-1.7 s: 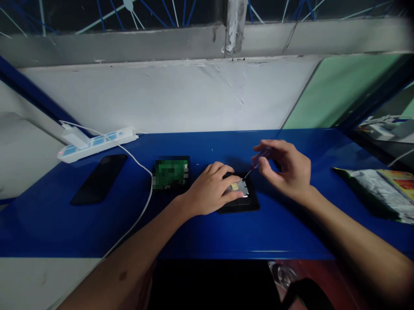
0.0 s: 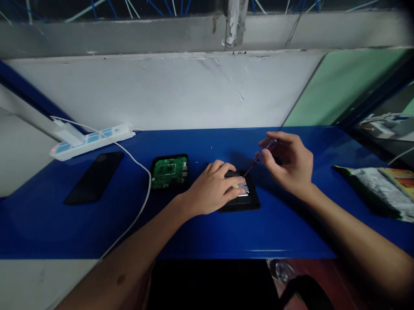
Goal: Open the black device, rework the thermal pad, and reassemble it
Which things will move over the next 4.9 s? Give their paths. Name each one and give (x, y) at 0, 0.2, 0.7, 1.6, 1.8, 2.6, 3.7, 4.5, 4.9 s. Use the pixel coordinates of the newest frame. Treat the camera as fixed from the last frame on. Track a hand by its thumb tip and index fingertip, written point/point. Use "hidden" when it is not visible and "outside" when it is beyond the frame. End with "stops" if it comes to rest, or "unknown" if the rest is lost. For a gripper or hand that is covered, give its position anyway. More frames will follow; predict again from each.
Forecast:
small screwdriver with clear purple and red handle: (261, 155) (261, 155) (260, 155) (257, 156) stops
left hand: (241, 190)/(245, 182) (241, 190)/(244, 181) (242, 192)/(242, 181) (233, 218)/(235, 175) stops
right hand: (260, 154)/(266, 135) (260, 154)/(266, 134) (260, 154)/(265, 134) (253, 159)/(258, 135) (260, 156)/(258, 134) (260, 159)/(256, 135) (256, 159)/(255, 140) (253, 159)/(257, 138) (256, 158)/(258, 137)

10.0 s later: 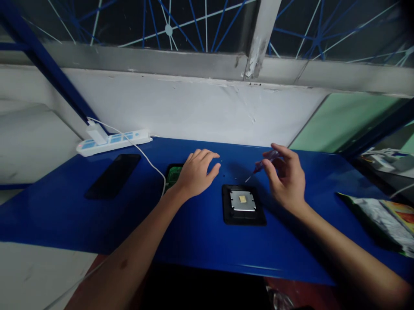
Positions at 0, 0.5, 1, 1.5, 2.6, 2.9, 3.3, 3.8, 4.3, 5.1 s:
small screwdriver with clear purple and red handle: (261, 166) (242, 156) (238, 160) (266, 170) (276, 190) (276, 189) (275, 189) (276, 188) (274, 186) (267, 184)
left hand: (218, 164)/(219, 159) (214, 164)/(216, 160) (215, 165)/(217, 161) (233, 184)/(236, 181) (252, 220)/(255, 207) (252, 220)/(254, 209) (252, 221)/(255, 211) (251, 218)/(255, 211) (251, 216)/(254, 211) (247, 235)/(251, 194)
right hand: (263, 163)/(270, 145) (243, 154)/(248, 143) (241, 157)/(246, 146) (271, 166)/(281, 152) (273, 190)/(283, 171) (274, 190)/(284, 170) (274, 189)/(285, 170) (276, 188)/(286, 169) (276, 185)/(285, 167) (269, 188)/(269, 167)

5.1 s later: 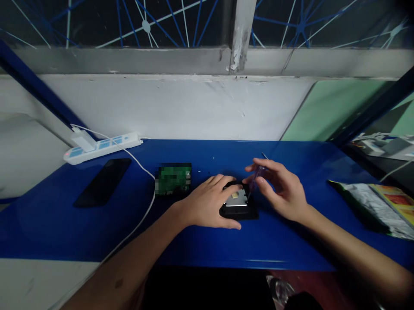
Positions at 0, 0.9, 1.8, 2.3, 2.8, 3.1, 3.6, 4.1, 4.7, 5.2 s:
small screwdriver with clear purple and red handle: (254, 179) (258, 185) stops
right hand: (258, 183)/(255, 162) (260, 186)/(263, 168) (266, 186)/(263, 168) (263, 187)/(265, 171) (265, 187)/(265, 172) (270, 185)/(264, 165) (261, 186)/(265, 170) (260, 188)/(262, 171) (269, 183)/(265, 161) (269, 184)/(264, 163)

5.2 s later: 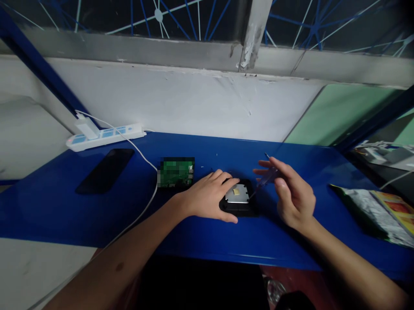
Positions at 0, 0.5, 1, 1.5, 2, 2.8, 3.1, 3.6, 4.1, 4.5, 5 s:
small screwdriver with clear purple and red handle: (263, 182) (263, 182) (263, 183) (264, 183) (263, 182) (264, 184) (264, 184) (264, 184) (262, 182) (261, 185) (238, 148)
right hand: (273, 182)/(271, 160) (268, 185)/(267, 164) (264, 184)/(269, 165) (264, 183)/(272, 163) (272, 184)/(269, 164) (264, 184)/(275, 164) (269, 186)/(270, 170) (265, 184)/(271, 166) (268, 183)/(268, 164) (264, 185)/(263, 168) (241, 148)/(245, 134)

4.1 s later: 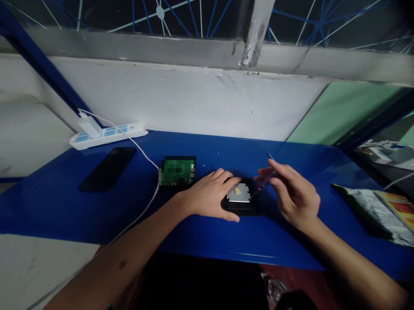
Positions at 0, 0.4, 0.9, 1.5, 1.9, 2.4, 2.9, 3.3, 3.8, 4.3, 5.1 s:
small screwdriver with clear purple and red handle: (264, 181) (263, 184) (240, 147) (226, 148) (231, 151) (261, 169) (255, 175) stops
left hand: (239, 223)/(241, 181) (239, 223)/(241, 181) (244, 224)/(243, 183) (245, 223)/(242, 185) (247, 222)/(242, 182) (238, 224)/(234, 177) (238, 223)/(234, 183) (238, 222)/(233, 192) stops
right hand: (270, 182)/(270, 162) (266, 184)/(266, 167) (243, 147)/(247, 132) (228, 146)/(229, 135) (237, 144)/(242, 134) (273, 161)/(280, 154) (264, 165)/(269, 159) stops

